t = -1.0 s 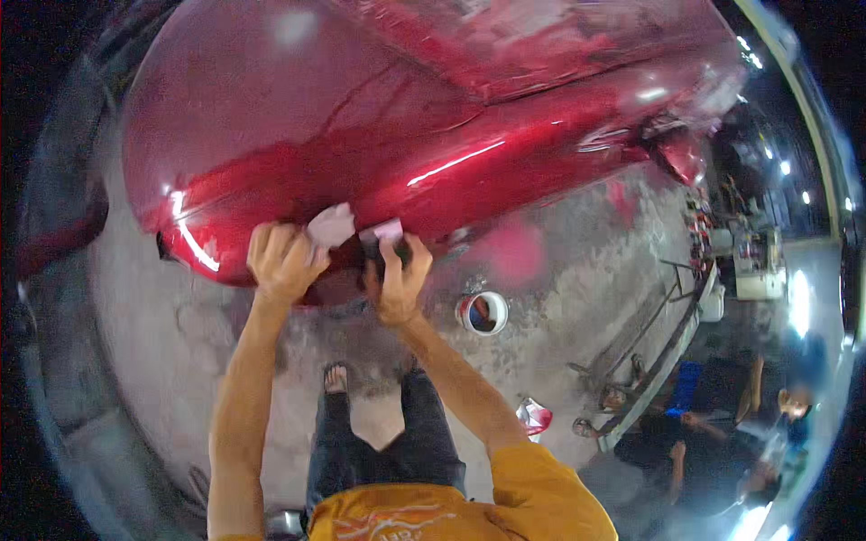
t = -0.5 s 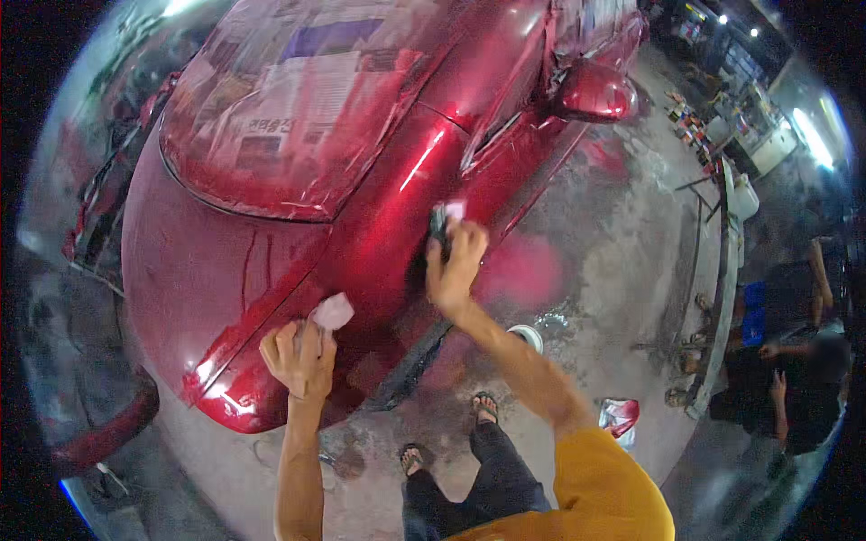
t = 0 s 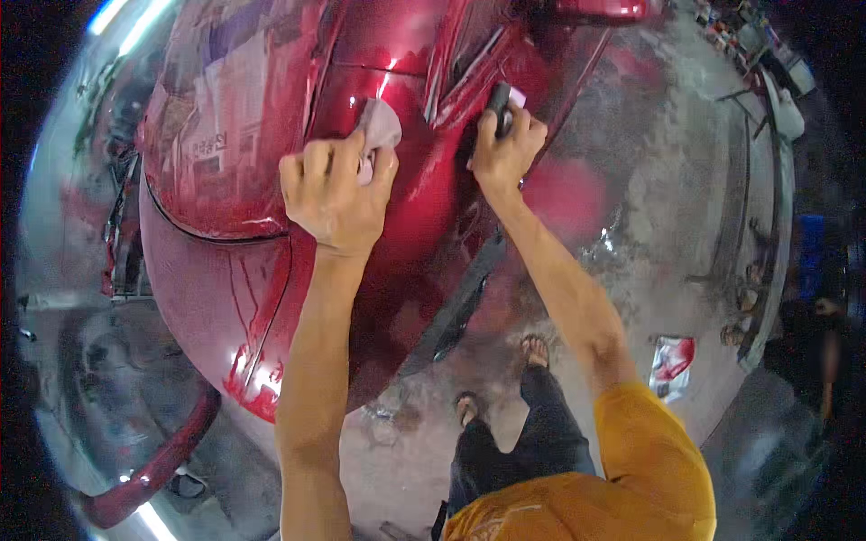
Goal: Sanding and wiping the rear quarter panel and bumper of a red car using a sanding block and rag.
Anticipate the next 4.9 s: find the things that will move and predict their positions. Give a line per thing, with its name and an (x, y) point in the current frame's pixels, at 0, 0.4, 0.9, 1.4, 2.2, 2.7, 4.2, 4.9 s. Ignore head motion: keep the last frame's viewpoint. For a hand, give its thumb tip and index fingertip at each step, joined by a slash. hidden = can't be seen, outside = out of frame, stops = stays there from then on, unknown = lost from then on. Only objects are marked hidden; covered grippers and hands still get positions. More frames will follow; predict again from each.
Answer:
pale pink rag: (377, 133) (386, 119) (373, 178) (284, 363) (260, 400) (294, 312) (270, 379) (256, 394)
black sanding block with pink sandpaper: (503, 105) (451, 146) (377, 257) (325, 376) (314, 354) (347, 320) (653, 361) (664, 461)
left hand: (378, 142)/(363, 133) (385, 142)/(371, 139) (367, 196)/(370, 172) (289, 364)/(277, 352) (262, 401)/(255, 403) (300, 312)/(276, 303) (274, 378)/(271, 380) (267, 389)/(256, 394)
right hand: (479, 120)/(506, 103) (429, 175)/(450, 150) (382, 268)/(391, 245) (336, 379)/(333, 367) (330, 372)/(314, 362) (356, 338)/(347, 326) (668, 347)/(664, 349) (678, 440)/(669, 437)

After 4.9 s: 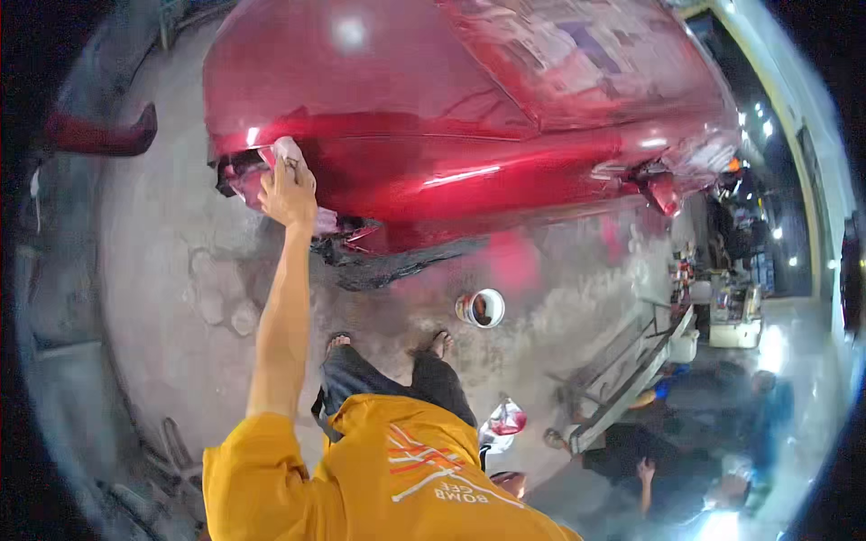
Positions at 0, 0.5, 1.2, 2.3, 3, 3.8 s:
pale pink rag: (286, 153) (520, 141) (521, 150) (599, 179) (527, 168) (451, 158)
black sanding block with pink sandpaper: (507, 477) (509, 424) (483, 446) (553, 224) (578, 167) (538, 162)
left hand: (305, 160)/(283, 153) (529, 163)/(533, 143) (507, 161)/(518, 145) (587, 184)/(600, 182) (513, 178)/(527, 169) (447, 172)/(454, 158)
right hand: (526, 463)/(518, 459) (534, 417)/(526, 423) (488, 432)/(478, 441) (561, 224)/(555, 223) (563, 174)/(580, 174) (529, 168)/(548, 168)

